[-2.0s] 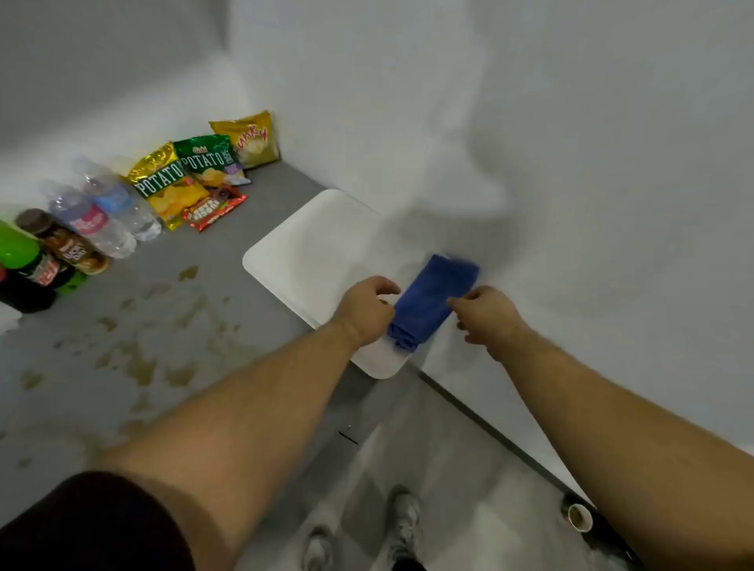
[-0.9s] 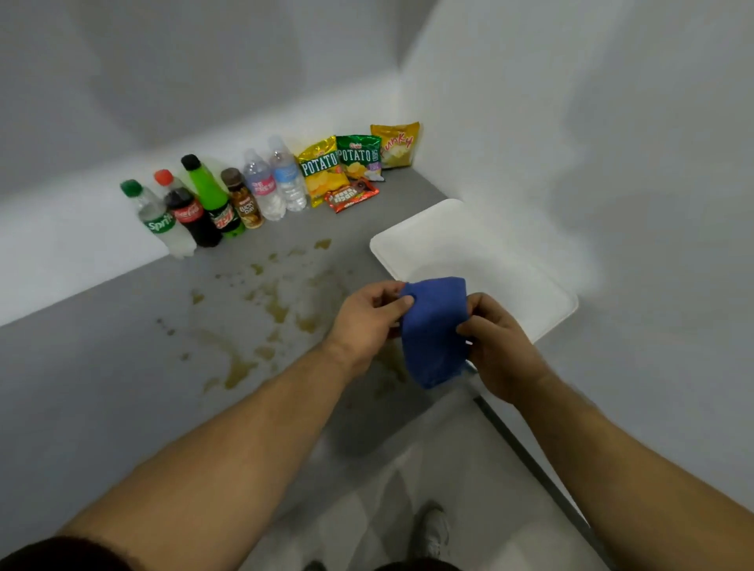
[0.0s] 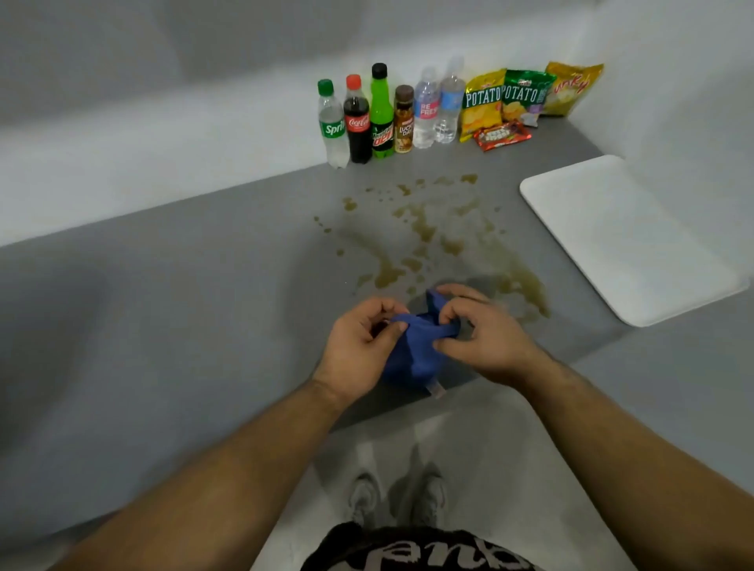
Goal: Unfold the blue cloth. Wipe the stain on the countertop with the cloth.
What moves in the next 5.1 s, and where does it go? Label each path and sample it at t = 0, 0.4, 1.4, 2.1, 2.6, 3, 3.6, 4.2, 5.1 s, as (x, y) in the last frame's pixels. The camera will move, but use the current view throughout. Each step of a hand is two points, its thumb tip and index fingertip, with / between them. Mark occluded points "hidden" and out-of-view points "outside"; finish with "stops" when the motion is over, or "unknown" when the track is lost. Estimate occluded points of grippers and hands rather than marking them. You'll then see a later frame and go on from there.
blue cloth: (418, 344) (427, 370) (400, 365) (399, 352) (396, 365) (380, 321) (382, 309) (397, 286) (379, 268)
left hand: (397, 324)/(405, 315) (371, 334)/(376, 336) (357, 350)/(353, 329) (324, 336)/(317, 316) (312, 295)/(308, 281) (314, 299)/(313, 281) (316, 298)/(312, 275) (319, 268)/(313, 244) (320, 269)/(313, 244)
right hand: (441, 345)/(447, 334) (451, 355)/(449, 337) (421, 323)/(421, 309) (354, 364)/(361, 318) (349, 374)/(364, 330) (340, 321)/(350, 289) (340, 302)/(355, 270) (355, 279)/(372, 251) (339, 268)/(350, 239)

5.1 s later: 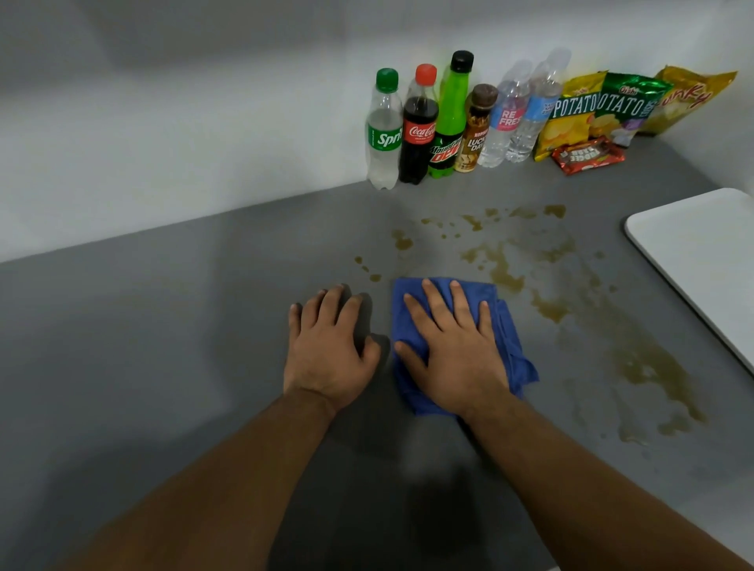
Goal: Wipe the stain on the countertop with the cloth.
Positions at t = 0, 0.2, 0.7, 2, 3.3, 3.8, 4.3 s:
blue cloth: (457, 344) (467, 371) (436, 329) (420, 295) (428, 255) (408, 244) (412, 265)
left hand: (370, 341)/(357, 301) (367, 330)/(353, 295) (349, 297)/(340, 266) (343, 286)/(334, 262) (353, 293)/(340, 258) stops
right hand: (399, 343)/(410, 295) (410, 374)/(417, 323) (379, 333)/(386, 286) (378, 287)/(383, 252) (389, 243)/(394, 214) (372, 233)/(371, 205) (380, 265)/(370, 234)

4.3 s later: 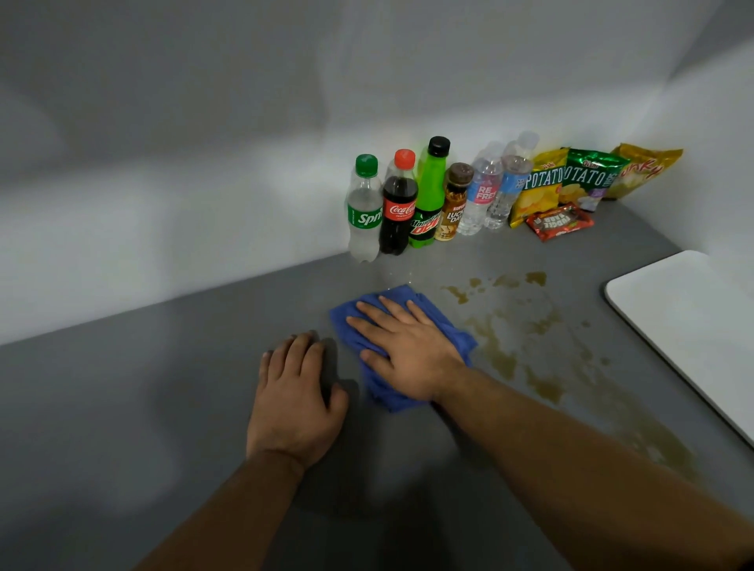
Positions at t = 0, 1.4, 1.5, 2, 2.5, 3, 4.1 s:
blue cloth: (401, 346) (454, 476) (456, 459) outside outside (624, 568) (677, 539)
left hand: (337, 389)/(321, 348) (328, 440)/(326, 407) (336, 453)/(332, 419) (387, 497)/(371, 456) (478, 514)/(471, 466) (505, 499)/(494, 458) (553, 494)/(544, 448)
right hand: (365, 349)/(354, 314) (413, 485)/(395, 434) (414, 459)/(403, 409) outside/(457, 531) outside/(542, 513) (569, 555)/(555, 486) (622, 512)/(612, 454)

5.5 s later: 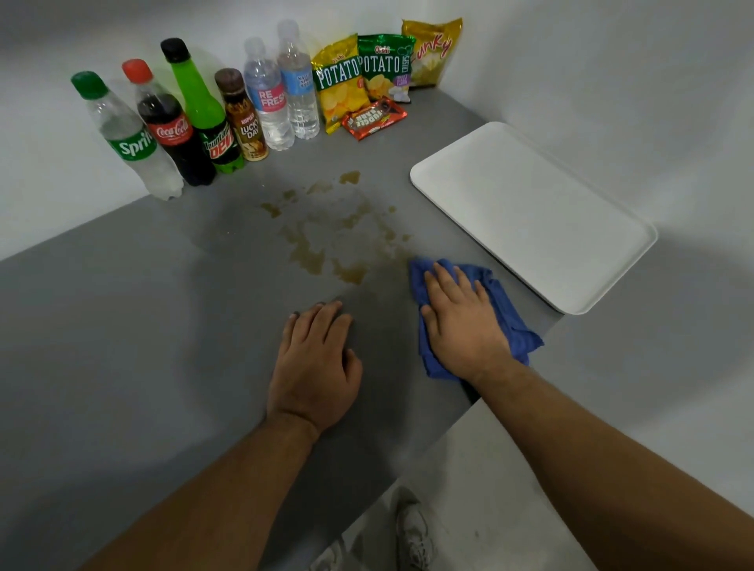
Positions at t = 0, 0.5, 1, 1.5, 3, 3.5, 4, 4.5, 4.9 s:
blue cloth: (469, 318) (467, 307) (471, 305) (441, 311) (361, 344) (314, 307) (282, 316) (295, 317) (261, 263)
left hand: (344, 354)/(343, 322) (347, 353)/(343, 320) (347, 352)/(345, 317) (346, 343)/(337, 312) (408, 345)/(388, 299) (356, 295)/(332, 257) (320, 305)/(300, 267) (333, 311)/(317, 270) (304, 245)/(280, 213)
right hand: (426, 305)/(432, 270) (413, 303)/(420, 262) (415, 304)/(419, 263) (392, 317)/(388, 277) (454, 267)/(450, 257) (446, 264)/(447, 257) (423, 237)/(424, 232) (428, 243)/(425, 228) (427, 242)/(424, 227)

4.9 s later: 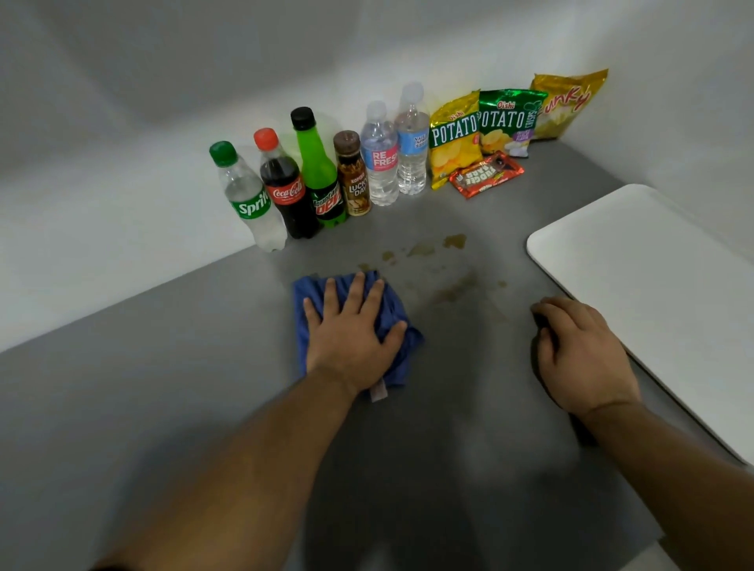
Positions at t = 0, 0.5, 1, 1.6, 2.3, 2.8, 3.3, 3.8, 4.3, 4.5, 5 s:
blue cloth: (353, 332) (352, 370) (334, 288) (346, 281) (366, 303) (411, 299) (432, 268) (401, 275) (435, 324) (406, 304) (466, 315)
left hand: (402, 319)/(378, 278) (392, 368)/(377, 317) (376, 279)/(356, 240) (385, 274)/(365, 236) (405, 302)/(394, 256) (454, 309)/(442, 256) (479, 274)/(462, 231) (441, 280)/(432, 235) (476, 339)/(472, 286) (445, 311)/(440, 263) (513, 329)/(507, 280)
right hand: (547, 333)/(542, 311) (527, 300)/(524, 297) (513, 292)/(510, 272) (522, 297)/(516, 277) (550, 330)/(549, 304) (545, 337)/(547, 314) (545, 335)/(546, 311) (549, 335)/(549, 316) (547, 335)/(549, 314) (550, 334)/(548, 315) (553, 332)/(550, 313)

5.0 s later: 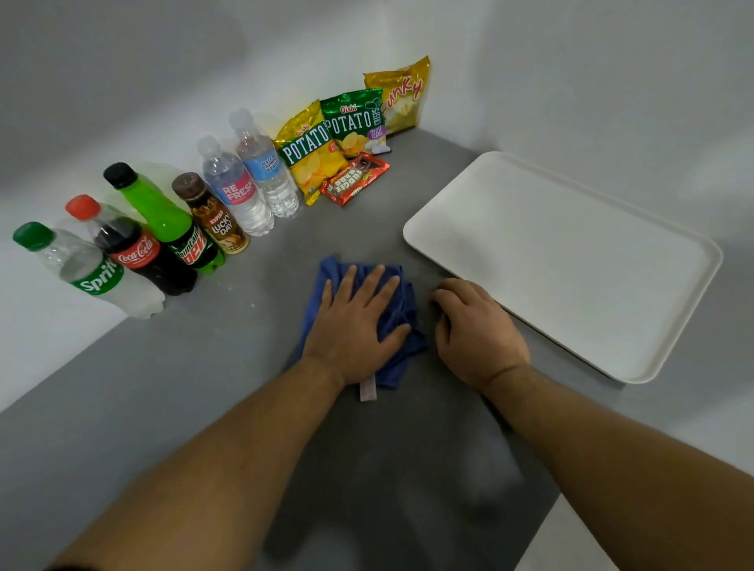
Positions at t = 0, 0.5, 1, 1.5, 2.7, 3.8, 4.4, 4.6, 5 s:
blue cloth: (362, 324) (343, 305) (380, 369) (446, 387) (506, 421) (535, 463) (493, 504) (436, 504) outside
left hand: (407, 325)/(393, 277) (389, 295)/(370, 256) (425, 369)/(415, 317) (508, 403)/(486, 334) (572, 429)/(552, 366) (338, 530)/(334, 501) (266, 564)/(264, 531) (253, 568)/(249, 531) (199, 561)/(203, 537)
right hand: (444, 315)/(438, 297) (496, 351)/(484, 336) (519, 372)/(512, 365) (548, 431)/(556, 404) (600, 390)/(594, 371) (485, 473)/(472, 398) (442, 510)/(428, 436) (370, 490)/(390, 411) outside

